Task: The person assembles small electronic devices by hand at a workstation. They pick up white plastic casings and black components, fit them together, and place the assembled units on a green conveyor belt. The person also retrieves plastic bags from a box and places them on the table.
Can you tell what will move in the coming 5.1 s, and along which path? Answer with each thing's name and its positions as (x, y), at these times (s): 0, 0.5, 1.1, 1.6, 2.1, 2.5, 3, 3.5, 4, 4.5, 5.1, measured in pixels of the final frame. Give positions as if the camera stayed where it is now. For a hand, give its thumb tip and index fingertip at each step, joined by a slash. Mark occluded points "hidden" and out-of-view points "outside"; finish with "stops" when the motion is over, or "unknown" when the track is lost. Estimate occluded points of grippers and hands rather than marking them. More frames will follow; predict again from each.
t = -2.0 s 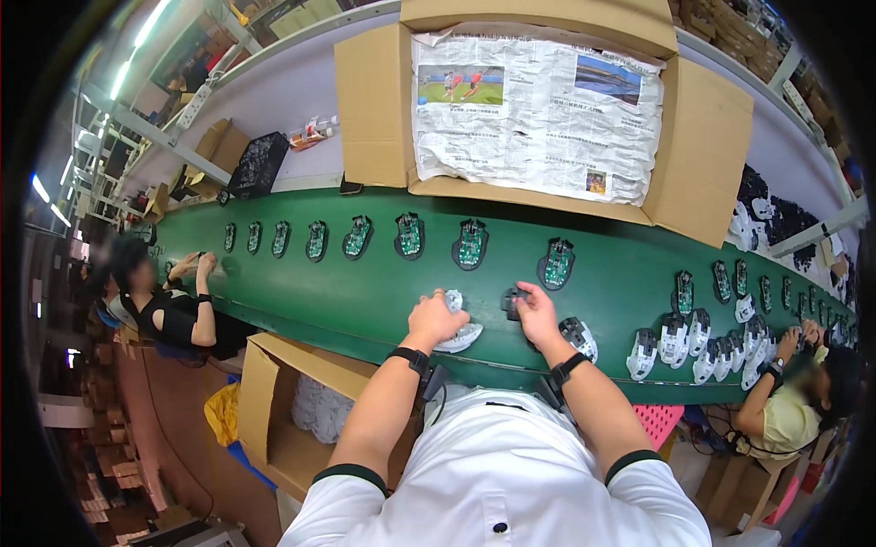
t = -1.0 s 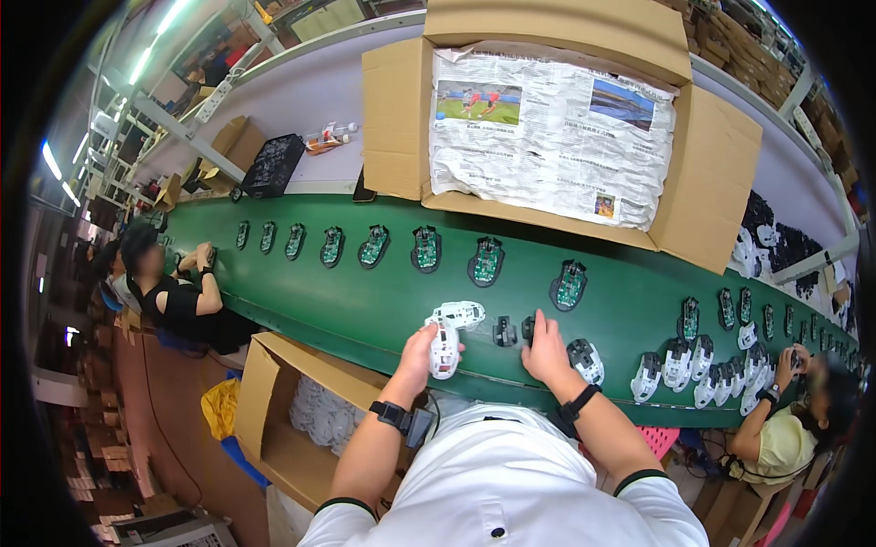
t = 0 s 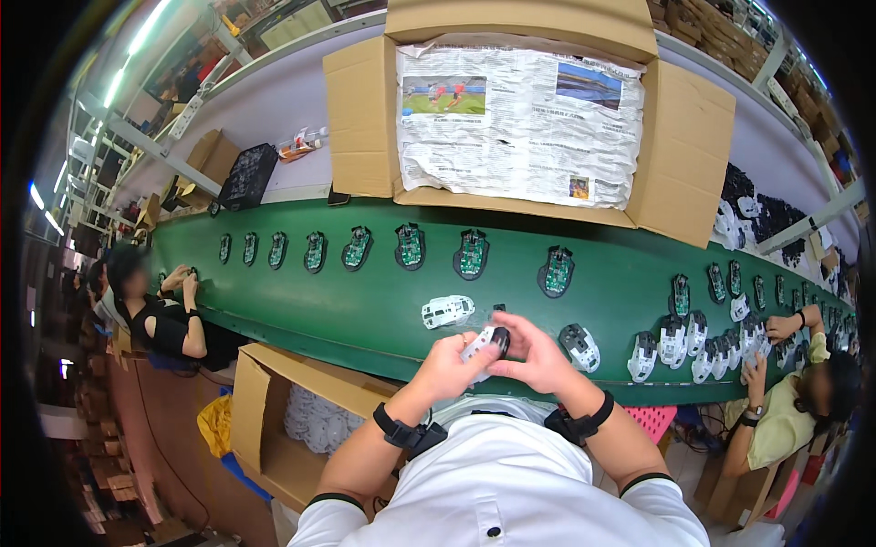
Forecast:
white plastic mouse casing: (480, 350) (493, 339) (558, 353) (581, 341) (581, 341) (581, 341) (581, 341) (581, 341) (581, 341) (581, 341) hidden
white plastic mouse casing: (446, 312) (446, 312) (461, 311) (462, 322) (475, 321) (485, 328) (479, 328) (494, 334) (491, 327) (508, 337) (545, 335)
black mouse button piece: (500, 341) (509, 335) (559, 339) (581, 327) (581, 327) (581, 327) (581, 327) (581, 327) (581, 327) (581, 327) hidden
black mouse button piece: (498, 310) (498, 310) (498, 310) (510, 319) (527, 323) (511, 319) (497, 324) (512, 322) (509, 327) (517, 322) (559, 329)
assembled white and black mouse shell: (579, 347) (579, 347) (602, 345) (635, 324) stops
left hand: (495, 349)/(486, 357) (490, 336)/(488, 327) (468, 323)/(452, 290) (452, 326)/(429, 307) (485, 341)/(463, 311) (500, 340)/(487, 314) (489, 318)/(483, 308) (498, 307)/(500, 312) (498, 324)/(497, 309) (491, 312)/(483, 302) (427, 359)/(427, 360)
right hand: (492, 367)/(493, 325) (501, 348)/(497, 329) (565, 334)/(567, 333) (507, 325)/(509, 314) (517, 334)/(526, 310) (508, 336)/(508, 304) (501, 344)/(504, 310) (501, 349)/(506, 310) (497, 342)/(504, 316) (529, 329)/(533, 315) (536, 193)/(551, 189)

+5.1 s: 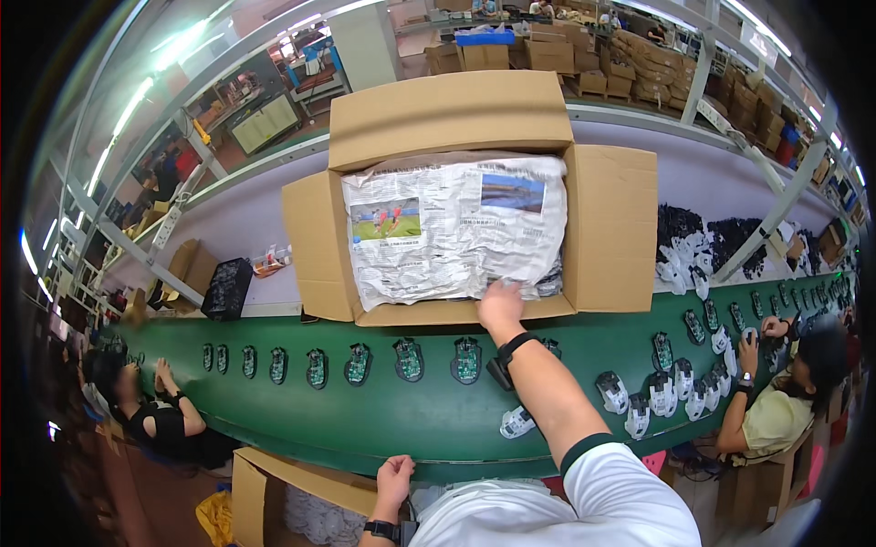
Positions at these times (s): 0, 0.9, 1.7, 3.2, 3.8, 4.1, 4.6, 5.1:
newspaper sheet: (456, 230) (488, 491) outside hidden hidden hidden hidden hidden
cardboard box of white casings: (308, 506) (308, 506) (322, 532) (344, 522) (325, 530) stops
left hand: (408, 462)/(409, 462) (462, 484)/(465, 463) outside outside (418, 531)/(417, 530) (387, 508)/(389, 508) (387, 416)/(388, 412) (389, 489)/(385, 484)
right hand: (484, 295)/(498, 287) (487, 508)/(480, 484) outside outside/(413, 546) (412, 462)/(401, 451) (537, 236)/(536, 225) (534, 218)/(504, 169) (537, 219)/(505, 168)

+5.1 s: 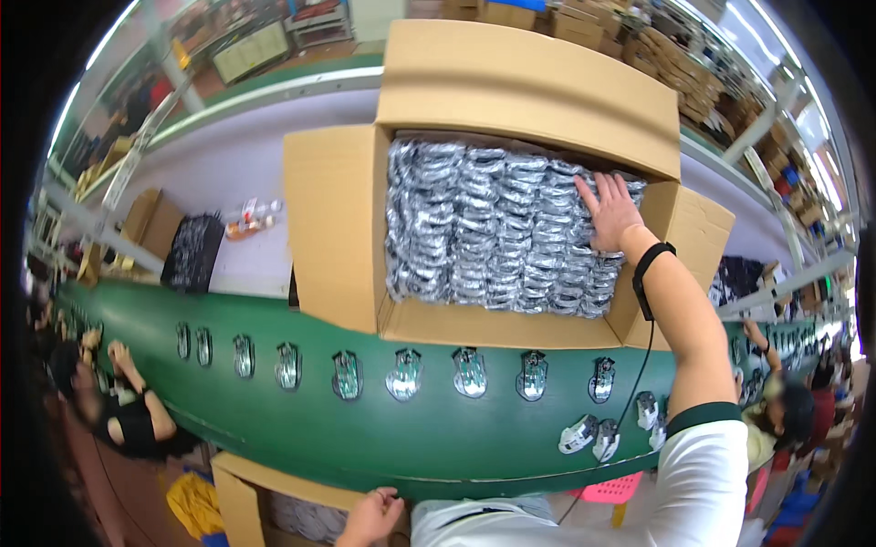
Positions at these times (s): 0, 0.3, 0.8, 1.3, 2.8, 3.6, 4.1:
clear plastic parts bag: hidden hidden hidden (582, 198) (431, 447) (455, 448) (477, 465)
left hand: (400, 504)/(391, 495) (425, 528)/(412, 521) outside/(442, 546) outside/(432, 540) (436, 464)/(428, 427) (433, 456)/(434, 452) (461, 462)/(459, 445)
right hand: (593, 238)/(577, 173) (571, 237)/(569, 171) (581, 234)/(573, 178) (593, 222)/(603, 176) (452, 436)/(451, 432) (478, 455)/(478, 448) (480, 459)/(474, 455)

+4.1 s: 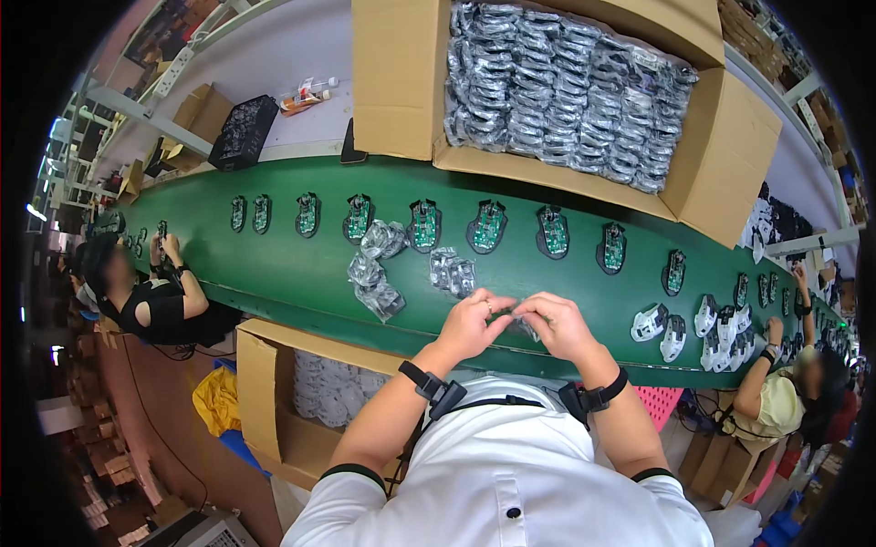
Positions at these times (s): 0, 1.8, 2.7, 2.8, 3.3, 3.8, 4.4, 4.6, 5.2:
clear plastic parts bag: (524, 323) (531, 340) (534, 342) (531, 343) (538, 346) (528, 341) (529, 335) (526, 334) (537, 343)
clear plastic parts bag: (461, 278) (478, 285) (494, 299) (495, 278) (527, 317) (519, 329) hidden hidden hidden
clear plastic parts bag: (443, 267) (443, 267) (443, 267) (443, 267) (481, 258) (489, 315) (497, 302) (499, 302) (517, 306)
clear plastic parts bag: (376, 239) (376, 239) (376, 239) (376, 239) (376, 239) (376, 239) (376, 239) (376, 239) (424, 244)
left hand: (507, 319)/(507, 299) (473, 275)/(473, 264) (471, 306)/(466, 303) (470, 312)/(465, 310) (485, 265)/(478, 246) (488, 292)/(493, 284) (481, 294)/(485, 289) (476, 295)/(480, 288) (439, 253)/(429, 239)
right hand: (528, 313)/(523, 307) (546, 304)/(552, 313) (520, 317)/(515, 308) (524, 319)/(519, 311) (544, 313)/(557, 321) (509, 295)/(506, 282) (522, 294)/(522, 289) (524, 299)/(525, 293) (529, 302)/(541, 298)

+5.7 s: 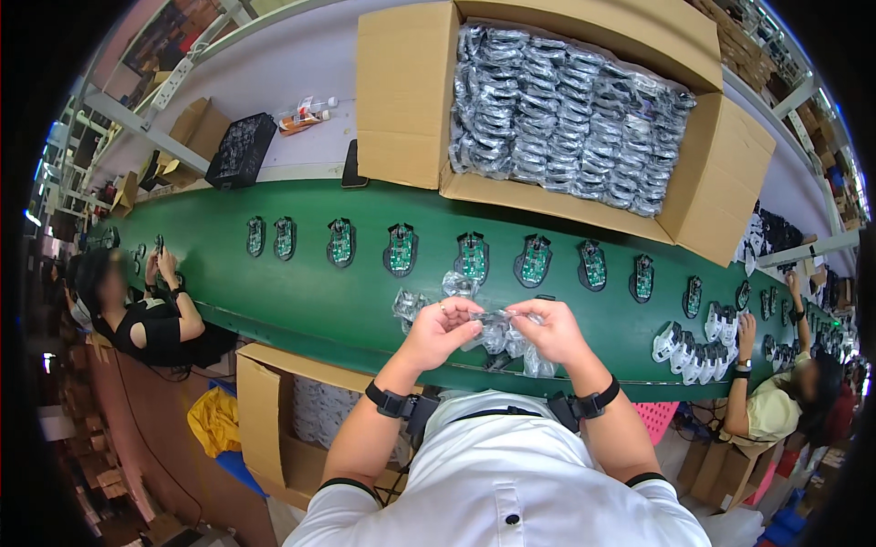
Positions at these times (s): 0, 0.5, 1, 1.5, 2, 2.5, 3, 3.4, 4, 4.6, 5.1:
clear plastic parts bag: (539, 362) (538, 360) (548, 357) (550, 376) (552, 362) (549, 361) (546, 361) (546, 355) (531, 372) (527, 368) (522, 353)
clear plastic parts bag: (493, 330) (500, 317) (522, 305) (526, 331) (528, 354) hidden hidden hidden hidden hidden hidden
clear plastic parts bag: (460, 284) (460, 284) (470, 289) (484, 296) (497, 325) (502, 335) (507, 304) (531, 329) hidden hidden hidden
clear plastic parts bag: (409, 305) (409, 305) (409, 305) (409, 305) (409, 305) (409, 305) (409, 305) (443, 308) (529, 318) (476, 305) (489, 309)
clear plastic parts bag: (418, 326) (418, 326) (418, 326) (418, 326) (418, 326) (418, 326) (418, 326) (418, 326) (532, 348) (485, 346) (488, 346)
left hand: (480, 328)/(482, 314) (475, 315)/(479, 312) (464, 285)/(458, 273) (475, 297)/(471, 300) (474, 324)/(476, 323) (480, 336)/(481, 334) (482, 313)/(482, 311) (439, 305)/(426, 286) (473, 294)/(473, 298) (454, 294)/(449, 289) (467, 306)/(453, 286)
right hand: (514, 320)/(510, 313) (522, 320)/(519, 311) (540, 313)/(537, 307) (539, 334)/(552, 344) (522, 332)/(517, 311) (512, 321)/(511, 312) (533, 318)/(535, 310) (548, 325)/(554, 316) (509, 326)/(506, 328) (519, 326)/(504, 325) (517, 313)/(517, 302)

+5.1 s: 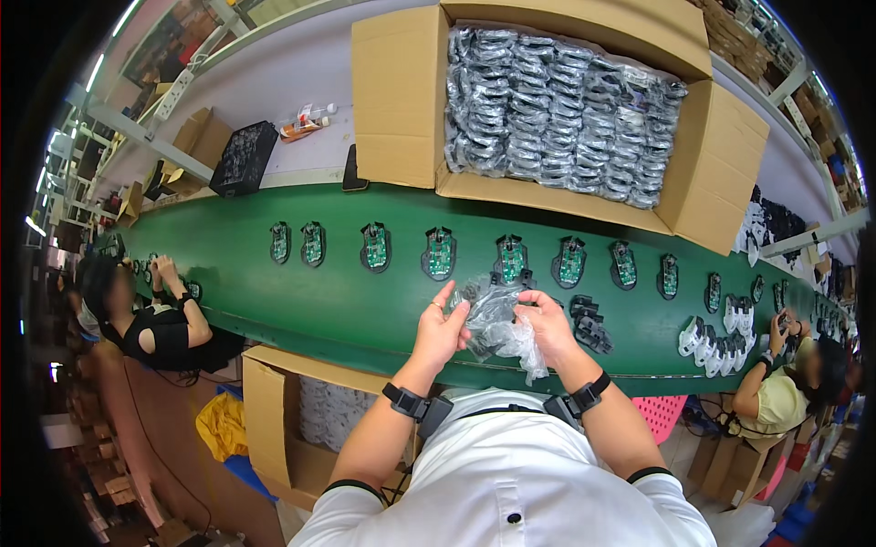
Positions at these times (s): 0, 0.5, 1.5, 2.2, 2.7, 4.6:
clear plastic parts bag: (523, 349) (532, 348) (552, 345) (552, 339) (545, 370) (565, 386)
clear plastic parts bag: (482, 301) (483, 303) (534, 301) (543, 321) hidden hidden
clear plastic parts bag: (482, 338) (488, 339) (487, 334) (493, 316) (487, 297) (519, 294)
left hand: (466, 303)/(453, 284) (470, 302)/(461, 293) (465, 334)/(480, 317) (472, 308)/(470, 306) (457, 287)/(460, 288) (499, 301)/(498, 300)
right hand: (516, 308)/(517, 298) (499, 322)/(500, 298) (557, 305)/(554, 300) (560, 321)/(568, 322) (526, 331)/(525, 328) (565, 327)/(552, 325)

